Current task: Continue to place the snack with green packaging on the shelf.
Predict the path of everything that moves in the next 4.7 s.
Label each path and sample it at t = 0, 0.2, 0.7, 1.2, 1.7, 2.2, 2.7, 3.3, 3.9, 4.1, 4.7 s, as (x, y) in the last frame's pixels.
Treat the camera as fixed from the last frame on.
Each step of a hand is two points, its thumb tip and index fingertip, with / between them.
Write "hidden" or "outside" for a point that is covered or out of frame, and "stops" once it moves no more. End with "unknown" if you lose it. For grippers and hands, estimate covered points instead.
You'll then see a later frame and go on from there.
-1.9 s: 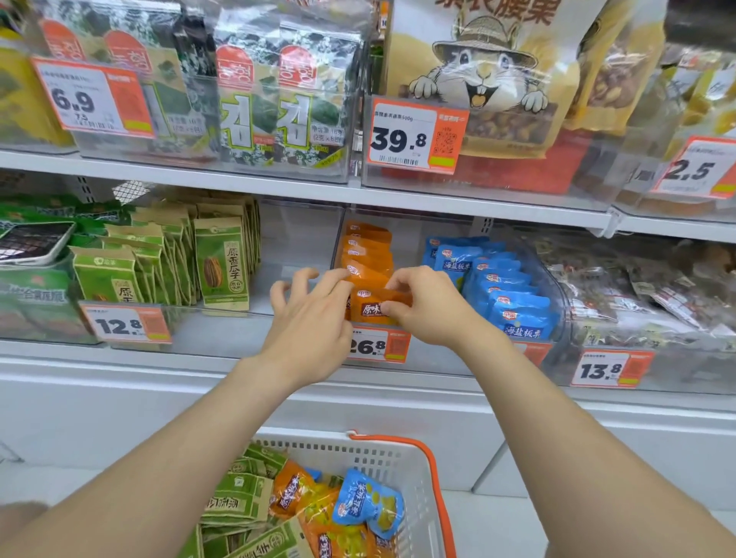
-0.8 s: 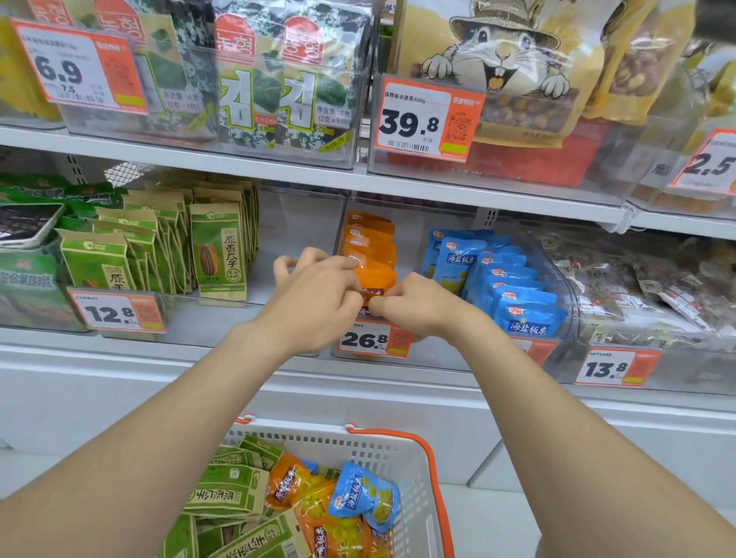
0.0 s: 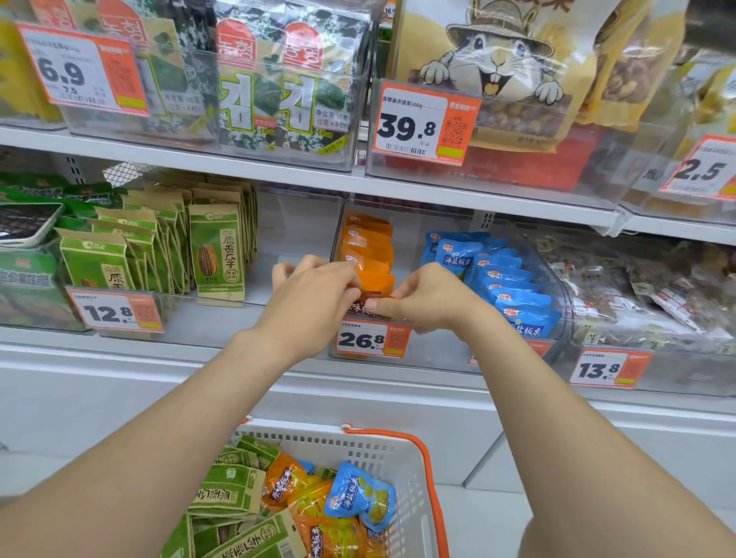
green sunflower seed packet: (266, 541) (266, 541) (266, 541) (266, 541) (266, 541) (280, 555) (315, 451) (289, 342) (238, 241) (217, 251) (218, 246)
left hand: (357, 281)/(357, 290) (358, 276)/(355, 288) (360, 309)/(340, 254) (325, 379)/(314, 376) outside/(279, 535) outside/(278, 544) (307, 388)/(319, 431) (264, 301)/(270, 338) (161, 260)/(167, 241) (148, 266)/(156, 227) (149, 267)/(157, 236)
right hand: (365, 302)/(388, 314) (368, 299)/(375, 312) (366, 242)/(367, 274) (343, 327)/(348, 350) (322, 480)/(327, 491) (322, 464)/(326, 471) (315, 452)/(324, 428) (288, 339)/(289, 317) (244, 253)/(244, 226) (216, 261)/(219, 235) (202, 271)/(228, 242)

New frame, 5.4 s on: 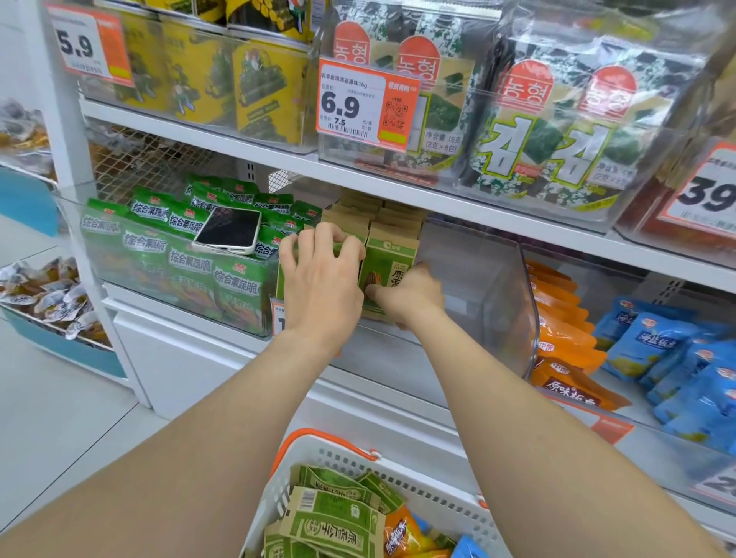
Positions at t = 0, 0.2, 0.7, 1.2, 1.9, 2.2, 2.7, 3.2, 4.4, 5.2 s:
green sunflower seed packet: (333, 523) (333, 523) (333, 523) (333, 523) (333, 523) (325, 524) (347, 508) (407, 392) (403, 270) (385, 284)
left hand: (338, 288)/(351, 260) (339, 290)/(350, 261) (346, 287)/(355, 260) (365, 333)/(359, 331) (360, 464)/(350, 454) (369, 448)/(357, 454) (323, 462)/(351, 438) (432, 352)/(437, 373) (335, 292)/(339, 246) (358, 292)/(347, 244)
right hand: (361, 285)/(400, 279) (360, 281)/(402, 281) (358, 287)/(385, 293) (410, 350)/(402, 354) outside/(328, 510) outside/(342, 506) (359, 486)/(360, 492) (450, 347)/(439, 377) (414, 260)/(426, 274) (389, 294)/(420, 300)

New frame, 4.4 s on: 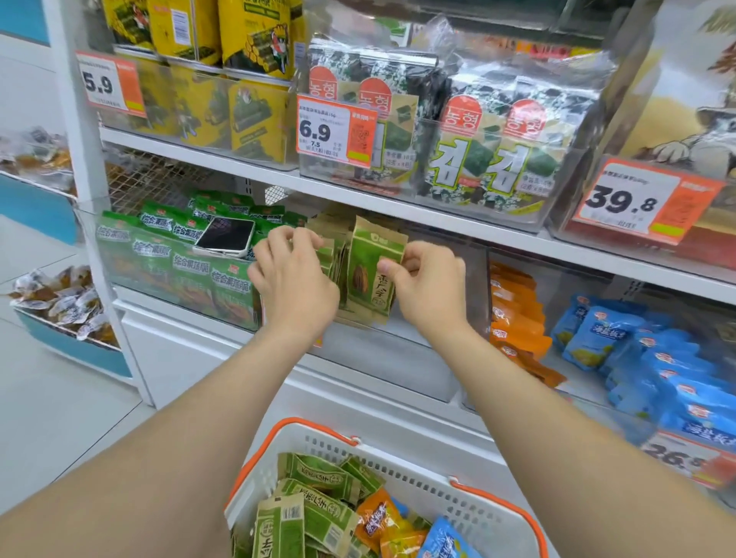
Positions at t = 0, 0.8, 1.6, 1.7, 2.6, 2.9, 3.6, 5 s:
green sunflower seed packet: (374, 268) (360, 282) (354, 288) (354, 288) (354, 288) (354, 288) hidden hidden
green sunflower seed packet: (281, 529) (281, 529) (281, 529) (281, 529) (278, 507) (312, 426) (374, 283) (352, 286)
left hand: (314, 287)/(317, 248) (336, 289)/(325, 246) (320, 412)/(313, 413) (322, 415)/(316, 415) (287, 386)/(310, 382) (310, 376)/(299, 394) (324, 260)/(325, 282) (322, 399)/(303, 400)
right hand: (381, 259)/(393, 271) (364, 290)/(391, 295) (334, 506)/(329, 512) (319, 524)/(291, 519) (289, 536)/(294, 524) (309, 418)/(312, 398) (368, 285)/(395, 259) (357, 367)/(368, 364)

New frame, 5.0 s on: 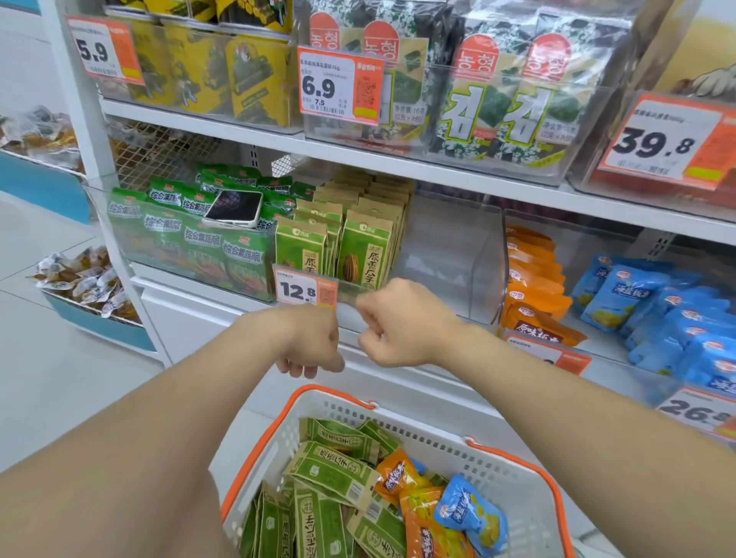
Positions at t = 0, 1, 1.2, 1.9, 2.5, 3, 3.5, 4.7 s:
green sunflower seed packet: (339, 439) (325, 439) (323, 442) (330, 387) (379, 304) (375, 276) (380, 267) (362, 268)
left hand: (339, 364)/(320, 366) (351, 357)/(349, 360) (350, 356)/(349, 360) (348, 396)/(342, 355) (397, 284)/(382, 282) (366, 237)/(376, 256) (351, 209)/(358, 249) (323, 253)/(324, 234)
right hand: (372, 332)/(383, 329) (367, 434)/(359, 442) (363, 449)/(343, 430) (381, 351)/(360, 350) (364, 342)/(392, 281) (395, 254)/(393, 260) (393, 250)/(401, 241) (372, 272)/(399, 284)

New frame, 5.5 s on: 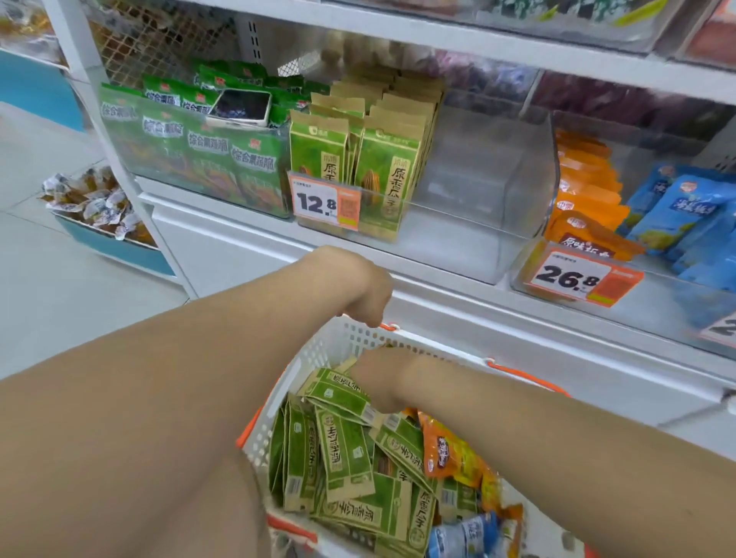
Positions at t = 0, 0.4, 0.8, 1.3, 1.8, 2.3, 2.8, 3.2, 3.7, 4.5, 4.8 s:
green sunflower seed packet: (342, 395) (336, 386) (356, 370) (399, 309) (421, 253) (462, 87) (381, 164) (387, 161) stops
green sunflower seed packet: (391, 362) (391, 362) (391, 362) (391, 362) (391, 362) (391, 362) (391, 362) (391, 362) (391, 362) (384, 358) (369, 341)
left hand: (376, 318)/(361, 317) (378, 311)/(370, 303) (358, 294)/(359, 305) (415, 283)/(406, 272) (408, 183)/(411, 205) (314, 142)/(327, 115) (329, 187)/(331, 119) (348, 187)/(352, 180) (354, 311)/(344, 309) (353, 285)/(364, 292) (331, 282)/(362, 281)
right hand: (384, 391)/(380, 390) (362, 420)/(346, 361) (364, 407)/(360, 357) (423, 342)/(388, 330) (432, 239)/(412, 260) (462, 122)/(458, 113) (396, 177)/(411, 202) (418, 176)/(431, 184) (402, 362)/(414, 360) (400, 344)/(391, 336) (396, 310)/(384, 307)

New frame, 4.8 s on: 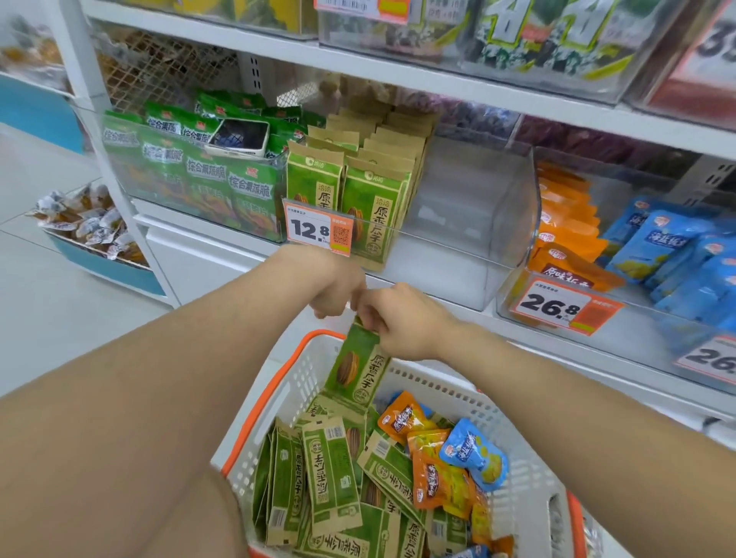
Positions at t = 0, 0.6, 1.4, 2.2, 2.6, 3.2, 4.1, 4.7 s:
green sunflower seed packet: (359, 366) (398, 263) (384, 204) (370, 211) stops
left hand: (322, 306)/(353, 305) (393, 218)/(399, 225) (337, 185)/(361, 149) (336, 130)/(345, 125) (388, 187)/(320, 122) (401, 217)/(339, 136) (426, 435)/(428, 428) (402, 491)/(449, 498)
right hand: (386, 335)/(374, 332) (391, 234)/(410, 215) (402, 183)/(406, 161) (370, 213)/(403, 199) (392, 250)/(387, 252) (422, 228)/(414, 242) (517, 429)/(520, 438) (518, 433)/(499, 415)

